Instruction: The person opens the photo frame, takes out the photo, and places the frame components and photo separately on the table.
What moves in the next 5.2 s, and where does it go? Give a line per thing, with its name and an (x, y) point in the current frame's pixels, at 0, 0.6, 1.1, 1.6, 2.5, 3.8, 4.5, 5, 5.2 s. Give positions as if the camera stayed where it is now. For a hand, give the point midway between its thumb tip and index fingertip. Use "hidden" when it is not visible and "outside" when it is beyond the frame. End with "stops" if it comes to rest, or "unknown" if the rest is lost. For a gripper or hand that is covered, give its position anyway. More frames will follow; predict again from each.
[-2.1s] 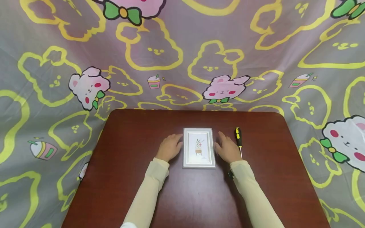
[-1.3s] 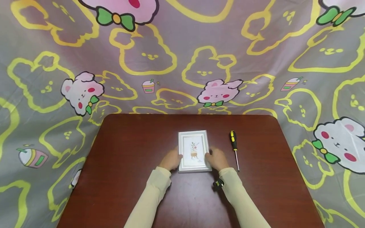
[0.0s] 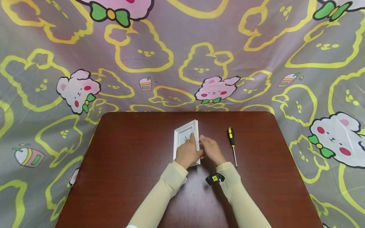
white photo frame: (186, 141) (183, 134) (183, 132) (187, 132) (187, 144) (189, 149) stops
black and yellow screwdriver: (233, 144) (233, 144) (233, 144) (233, 144) (233, 144) (232, 136) (232, 133) (227, 128) (221, 129)
left hand: (197, 142) (188, 139) (182, 133) (181, 130) (170, 142) (174, 148) stops
right hand: (199, 139) (195, 141) (194, 148) (194, 148) (199, 155) (230, 130) (230, 127) (236, 121) (234, 126)

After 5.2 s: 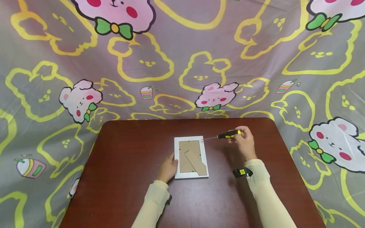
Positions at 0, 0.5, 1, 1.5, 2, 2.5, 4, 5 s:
black and yellow screwdriver: (222, 136) (207, 147) (203, 147) (201, 146) (198, 144) (189, 142) (200, 146) (194, 153)
right hand: (235, 132) (220, 145) (210, 144) (208, 144) (205, 142) (189, 136) (203, 145) (194, 159)

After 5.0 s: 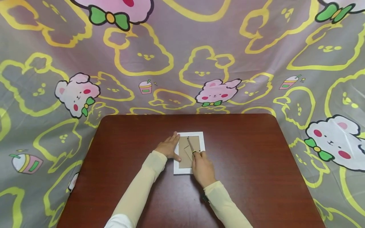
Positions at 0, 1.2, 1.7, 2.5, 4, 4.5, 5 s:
black and yellow screwdriver: (193, 150) (191, 152) (190, 151) (191, 146) (190, 131) stops
right hand: (193, 155) (191, 160) (189, 160) (189, 154) (188, 124) stops

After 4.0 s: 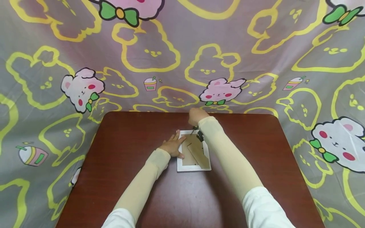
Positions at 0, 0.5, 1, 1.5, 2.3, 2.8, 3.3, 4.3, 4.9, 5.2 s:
black and yellow screwdriver: (194, 129) (195, 130) (193, 130) (195, 130) (207, 136) (200, 138) (196, 139) (202, 146) (200, 138) (198, 142)
right hand: (192, 122) (194, 123) (192, 124) (196, 125) (208, 120) (198, 123) (193, 124) (192, 145) (193, 131) (189, 143)

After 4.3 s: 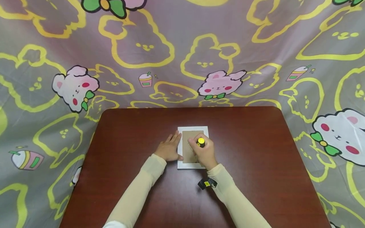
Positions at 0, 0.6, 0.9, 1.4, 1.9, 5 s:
black and yellow screwdriver: (201, 143) (199, 134) (197, 140) (199, 152) (183, 147) (184, 143)
right hand: (191, 143) (192, 128) (187, 140) (187, 150) (174, 145) (170, 143)

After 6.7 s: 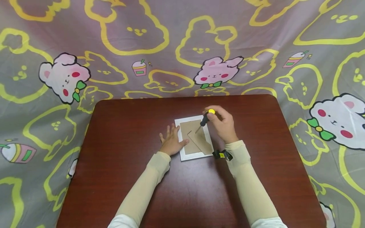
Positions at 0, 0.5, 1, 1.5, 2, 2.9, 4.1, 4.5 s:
white photo frame: (194, 137) (194, 137) (194, 137) (194, 137) (193, 137) (188, 135) (179, 124) (180, 132)
black and yellow screwdriver: (205, 120) (234, 126) (237, 128) (246, 140) stops
right hand: (206, 111) (232, 121) (236, 125) (206, 138) (207, 143) (202, 140) (190, 140) (189, 144)

